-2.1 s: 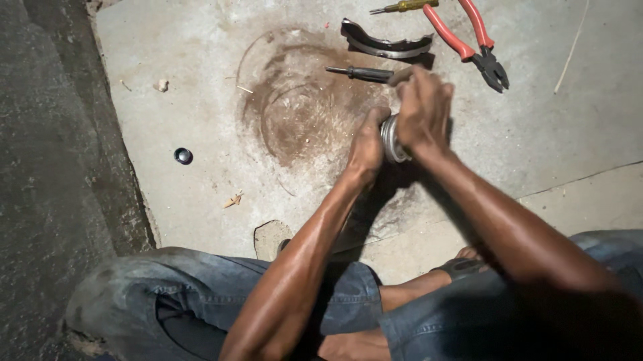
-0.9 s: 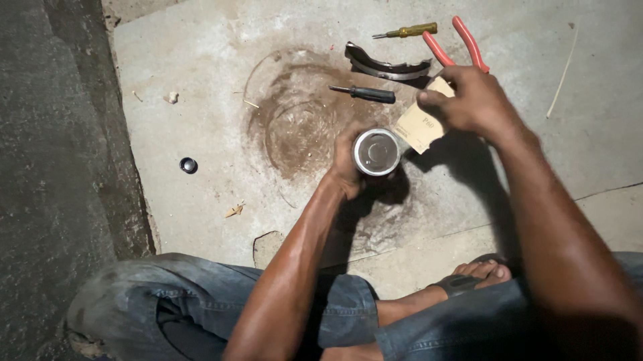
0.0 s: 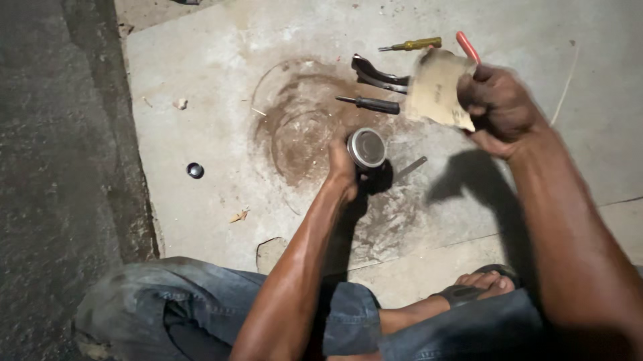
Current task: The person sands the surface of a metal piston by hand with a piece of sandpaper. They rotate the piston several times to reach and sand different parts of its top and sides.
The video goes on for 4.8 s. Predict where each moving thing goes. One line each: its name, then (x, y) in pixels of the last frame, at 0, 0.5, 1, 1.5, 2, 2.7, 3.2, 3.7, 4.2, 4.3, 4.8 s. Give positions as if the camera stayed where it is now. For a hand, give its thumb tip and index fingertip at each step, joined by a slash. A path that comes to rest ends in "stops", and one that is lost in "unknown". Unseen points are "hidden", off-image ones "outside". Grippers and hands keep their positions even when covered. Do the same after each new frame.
round metal piston: (367, 148) (368, 148) (365, 147) (365, 151) (364, 148) (364, 143) (373, 149) (363, 155) (366, 165) stops
piece of beige sandpaper: (440, 90) (402, 143) (442, 111) (427, 91) (393, 140) (416, 140) (422, 162) (443, 161) (408, 183) (404, 181) (399, 177)
left hand: (350, 123)/(369, 135) (352, 119)/(369, 134) (352, 117)/(368, 134) (343, 121)/(366, 129) (352, 127)/(382, 132) (350, 117)/(385, 125) (362, 115)/(383, 132) (373, 153)/(349, 135) (365, 169)/(353, 147) (370, 167)/(354, 149) (366, 161)/(360, 150)
right hand: (441, 102)/(441, 95) (419, 122)/(418, 114) (442, 105)/(453, 97) (446, 89)/(461, 90) (412, 138)/(423, 130) (418, 116)/(416, 115) (406, 148)/(411, 131) (419, 147)/(424, 126) (389, 165)/(395, 156) (387, 159)/(392, 155) (382, 156)/(391, 153)

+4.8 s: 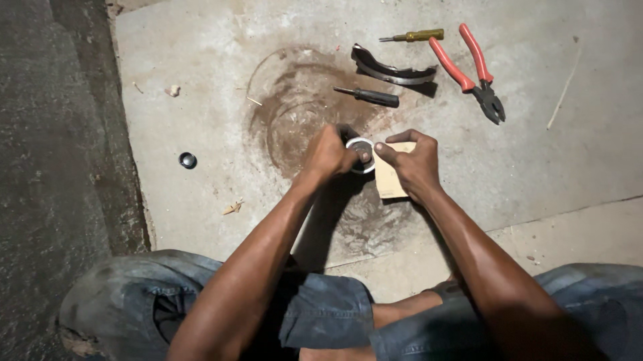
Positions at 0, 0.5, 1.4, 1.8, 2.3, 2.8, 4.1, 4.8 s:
right hand: (377, 150)/(386, 147) (380, 151)/(388, 149) (378, 148)/(389, 147) (379, 151)/(387, 150) (379, 149)/(388, 149) (379, 150)/(390, 150) (378, 137)/(394, 134) (373, 141)/(384, 137)

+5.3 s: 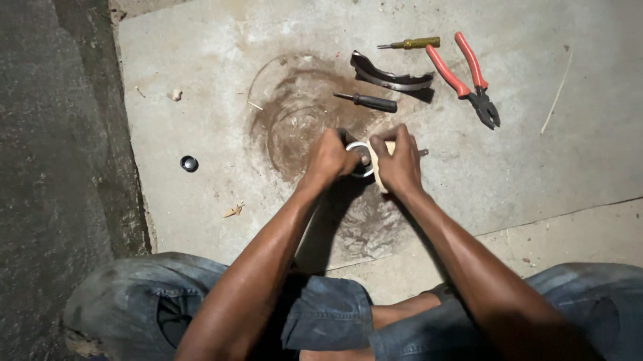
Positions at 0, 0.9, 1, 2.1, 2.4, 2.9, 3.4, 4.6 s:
piece of beige sandpaper: (380, 166) (378, 175) (378, 169) (409, 160) (409, 160) (398, 165) (374, 176) (373, 172)
left hand: (361, 157)/(354, 146) (361, 156)/(352, 150) (361, 156)/(350, 151) (366, 136)/(353, 149) (364, 119)/(338, 110) (347, 172)/(362, 122) (361, 164)/(360, 133) (361, 162)/(360, 136)
right hand: (372, 145)/(385, 143) (371, 148)/(383, 149) (372, 148)/(382, 149) (403, 130)/(409, 134) (401, 128)/(407, 132) (390, 135)/(398, 139) (369, 146)/(380, 143) (369, 146)/(380, 141)

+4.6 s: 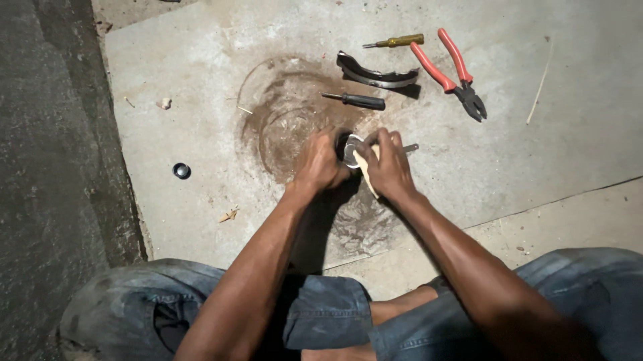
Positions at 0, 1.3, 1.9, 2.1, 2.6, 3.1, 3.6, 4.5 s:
piece of beige sandpaper: (367, 170) (367, 175) (380, 156) (370, 149) (368, 172) (381, 159) (366, 167) (381, 170)
right hand: (362, 144)/(372, 139) (362, 148)/(371, 140) (379, 129)/(387, 126) (373, 138)/(380, 133) (367, 141)/(376, 136) (374, 140)/(386, 136) (367, 149)/(379, 144) (374, 146)/(379, 144)

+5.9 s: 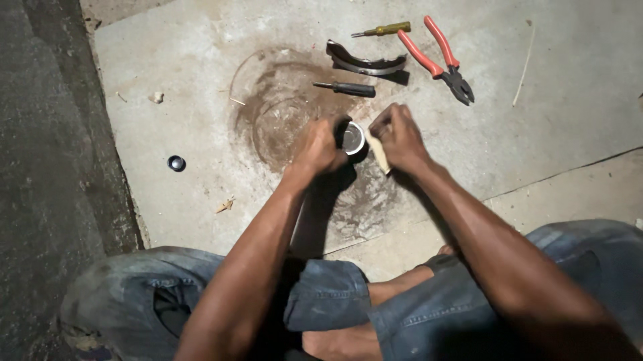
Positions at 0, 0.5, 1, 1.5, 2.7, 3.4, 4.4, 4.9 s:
piece of beige sandpaper: (378, 151) (372, 153) (354, 157) (373, 138) (356, 159) (359, 146) (359, 140) (358, 130)
left hand: (342, 156)/(345, 119) (343, 154)/(347, 119) (342, 151)/(348, 127) (346, 155)/(347, 124) (350, 159)/(345, 128) (344, 149)/(343, 122) (352, 157)/(345, 126) (356, 163)/(348, 127)
right hand: (372, 127)/(379, 125) (374, 126)/(375, 118) (361, 137)/(362, 132) (372, 126)/(379, 122) (356, 145)/(363, 136) (360, 134)/(368, 128) (366, 123)/(370, 115) (358, 113)/(369, 112)

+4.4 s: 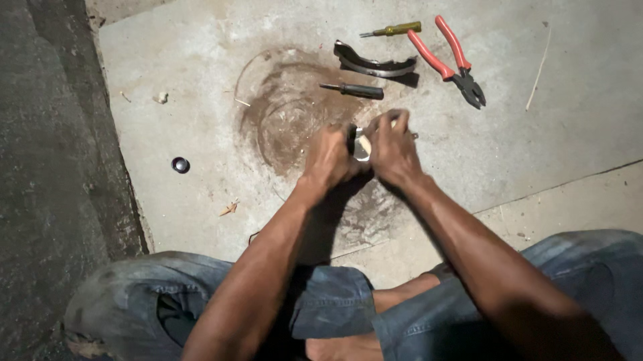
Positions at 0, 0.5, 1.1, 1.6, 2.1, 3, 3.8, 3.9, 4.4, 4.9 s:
piece of beige sandpaper: (367, 144) (366, 134) (370, 127) (373, 152) (366, 132) (375, 147) (374, 148) (374, 148) (403, 115) (408, 152)
left hand: (360, 161)/(353, 129) (363, 168)/(356, 131) (362, 163)/(352, 135) (362, 166)/(350, 135) (359, 162)/(354, 132) (369, 167)/(353, 140) (370, 163)/(361, 141) (373, 165)/(360, 139) (368, 173)/(361, 139) (372, 170)/(353, 127)
right hand: (375, 128)/(379, 119) (366, 117)/(378, 116) (374, 115)/(385, 116) (376, 122)/(388, 128) (369, 117)/(383, 118) (388, 100)/(395, 93) (387, 109)/(398, 88) (388, 108)/(401, 87) (418, 55)/(420, 70) (407, 138)/(403, 126)

